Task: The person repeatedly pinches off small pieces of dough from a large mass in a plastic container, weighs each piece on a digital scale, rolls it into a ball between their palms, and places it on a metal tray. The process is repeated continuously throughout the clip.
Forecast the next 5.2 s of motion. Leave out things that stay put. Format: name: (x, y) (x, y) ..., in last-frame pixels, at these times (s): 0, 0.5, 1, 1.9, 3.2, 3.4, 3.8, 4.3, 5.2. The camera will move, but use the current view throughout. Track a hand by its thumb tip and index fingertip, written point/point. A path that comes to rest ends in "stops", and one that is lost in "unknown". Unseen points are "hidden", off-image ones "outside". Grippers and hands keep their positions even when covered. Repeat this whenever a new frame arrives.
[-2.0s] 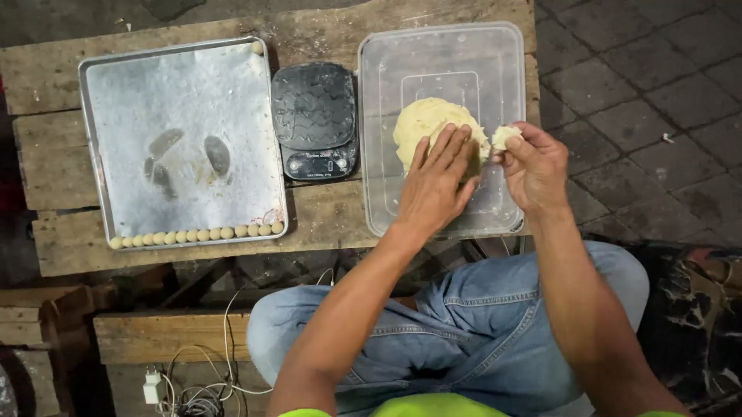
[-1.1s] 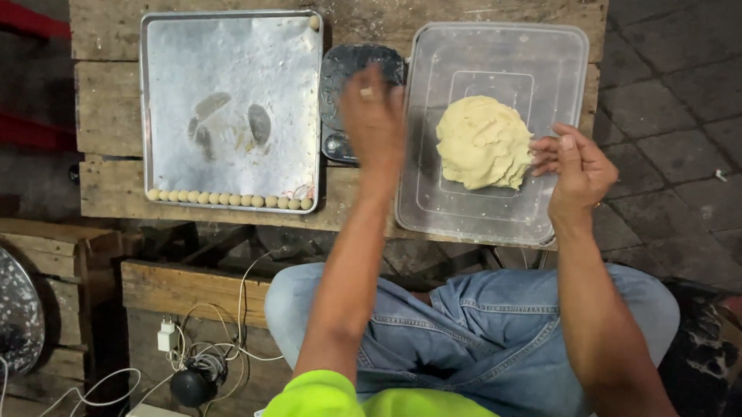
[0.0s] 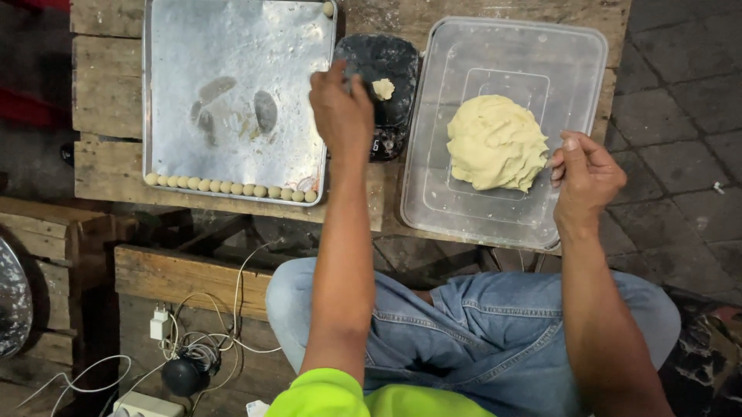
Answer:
small dough piece: (383, 88) (383, 88) (383, 88) (383, 88) (383, 88) (383, 88) (383, 88) (383, 88) (434, 81)
left hand: (355, 77)/(341, 61) (430, 84)/(425, 60) (517, 161)/(527, 140) (542, 150)/(544, 138) (363, 73)/(365, 69) (376, 81)/(376, 70) (369, 82)/(363, 51) (352, 86)/(354, 51) (428, 87)/(427, 73)
right hand: (570, 138)/(564, 134) (546, 147)/(552, 138) (541, 145)/(548, 139) (563, 155)/(543, 145) (579, 149)/(557, 139) (591, 149)/(569, 140) (584, 149)/(564, 137) (583, 147)/(563, 135) (505, 126)/(512, 101)

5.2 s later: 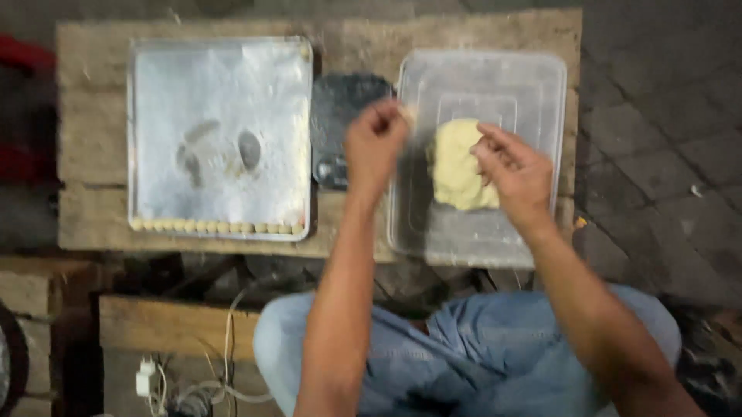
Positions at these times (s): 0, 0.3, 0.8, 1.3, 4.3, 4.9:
small dough piece: (407, 114) (481, 150) (490, 158) (490, 155) hidden (471, 184)
left hand: (401, 119)/(400, 107) (479, 151)/(480, 139) (480, 153)/(479, 148) (495, 156)/(497, 155) (423, 158)/(438, 158) (465, 153)/(479, 158)
right hand: (478, 151)/(482, 127) (478, 153)/(484, 136) (495, 166)/(493, 150) (492, 162)/(501, 147) (412, 228)/(421, 170) (486, 161)/(517, 91)

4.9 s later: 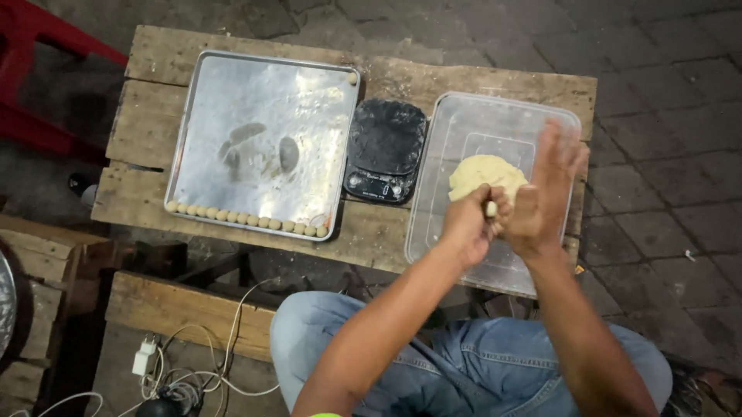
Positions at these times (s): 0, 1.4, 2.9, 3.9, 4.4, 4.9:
small dough piece: (490, 208) (348, 87) stops
small dough piece: hidden hidden hidden hidden (541, 214) (551, 195)
left hand: (488, 180)/(500, 187) (345, 88)/(347, 79) (495, 220)/(507, 183) (497, 229)/(523, 196) (497, 225)/(521, 194) (532, 219)/(534, 185)
right hand: (514, 185)/(546, 130) (558, 209)/(566, 195) (518, 215)/(537, 194) (526, 213)/(536, 199) (542, 213)/(549, 209) (575, 208)/(567, 197)

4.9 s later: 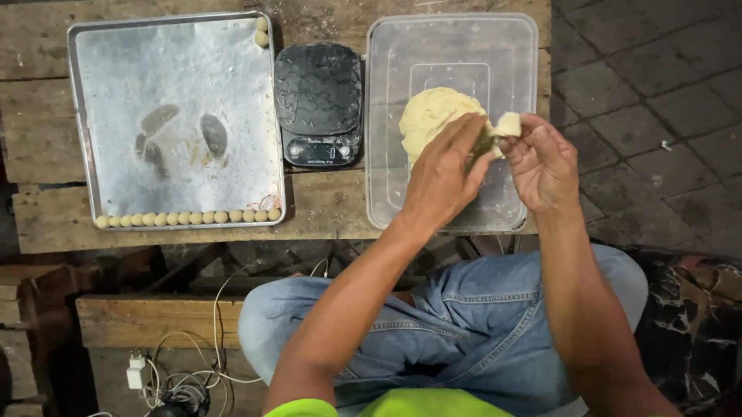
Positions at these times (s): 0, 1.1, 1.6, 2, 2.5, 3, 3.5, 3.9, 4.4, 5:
small dough piece: (508, 125) (326, 99) (326, 99) (326, 99) (326, 99) (326, 99) (326, 99) (326, 99) (326, 99) (455, 128)
left hand: (490, 157)/(487, 118) (431, 124)/(435, 95) (477, 163)/(476, 157) (468, 158)/(473, 153) (485, 148)/(482, 136) (336, 90)/(329, 83) (283, 72)/(273, 52) (281, 71)/(270, 50) (312, 104)/(305, 76) (443, 128)/(448, 118)
right hand: (537, 133)/(528, 121) (498, 145)/(505, 132) (496, 159)/(503, 149) (500, 149)/(512, 141) (497, 143)/(497, 130) (509, 133)/(506, 128) (516, 127)/(511, 123) (513, 126)/(510, 121) (512, 127)/(509, 121) (470, 148)/(483, 123)

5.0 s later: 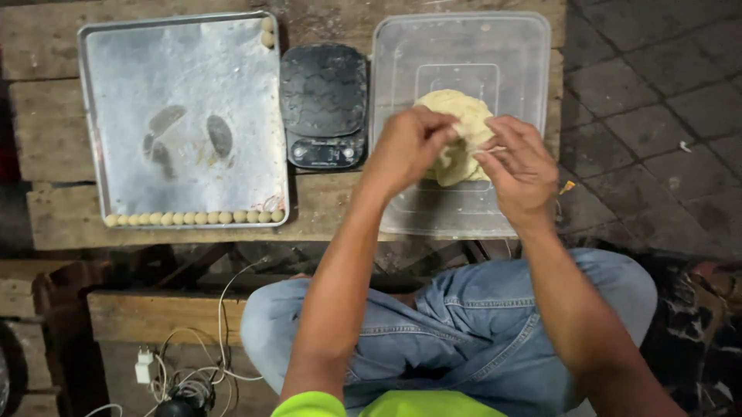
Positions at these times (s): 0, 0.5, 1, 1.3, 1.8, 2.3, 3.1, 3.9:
small dough piece: (461, 130) (490, 143) (486, 137) (491, 135) (495, 141) (489, 133) (495, 138) hidden
left hand: (449, 129)/(456, 119) (480, 141)/(476, 130) (492, 152)/(485, 119) (496, 151)/(494, 115) (486, 145)/(480, 130) (490, 139)/(484, 127) (501, 141)/(493, 125) (431, 117)/(483, 115)
right hand: (477, 150)/(490, 124) (499, 149)/(501, 139) (497, 146)/(501, 134) (505, 143)/(509, 134) (498, 150)/(501, 130) (483, 147)/(491, 139) (498, 144)/(501, 143) (498, 152)/(515, 121)

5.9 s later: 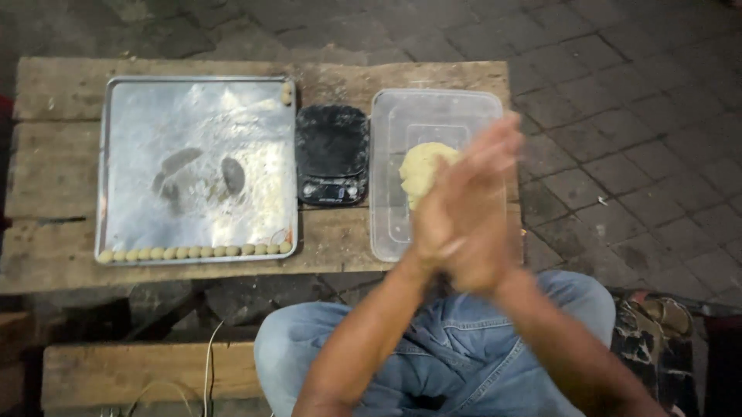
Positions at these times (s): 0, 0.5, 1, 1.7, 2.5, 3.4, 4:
left hand: (450, 164)/(499, 127) (442, 224)/(440, 184) (450, 190)/(458, 193) (335, 141)/(322, 135) (268, 118)/(258, 104) (435, 195)/(435, 155) (457, 225)/(472, 182)
right hand: (460, 230)/(484, 171) (469, 189)/(479, 120) (463, 198)/(462, 127) (517, 181)/(523, 159) (500, 177)/(505, 158) (472, 197)/(484, 174) (468, 194)/(476, 182)

